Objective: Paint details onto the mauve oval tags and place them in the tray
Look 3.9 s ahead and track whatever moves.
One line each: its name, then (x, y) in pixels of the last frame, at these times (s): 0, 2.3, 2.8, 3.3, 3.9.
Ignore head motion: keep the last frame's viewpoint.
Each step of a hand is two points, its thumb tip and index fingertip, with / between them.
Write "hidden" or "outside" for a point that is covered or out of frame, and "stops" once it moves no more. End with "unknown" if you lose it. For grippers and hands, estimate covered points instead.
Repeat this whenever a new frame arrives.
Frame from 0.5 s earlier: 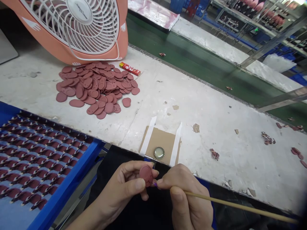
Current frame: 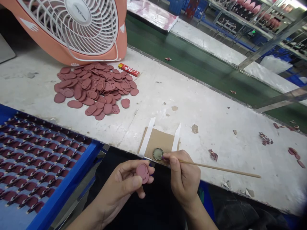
mauve oval tag: (142, 173) hidden (155, 193) (157, 203) (158, 193)
thin wooden brush with purple tip: (211, 167) hidden (247, 224) outside (212, 229)
small maroon and white figurine piece: (168, 59) (211, 53) (184, 188) (172, 198) (167, 195)
right hand: (172, 158)/(163, 157) (205, 57)/(203, 59) (186, 195)/(182, 183) (174, 208)/(172, 203) (169, 204)/(166, 202)

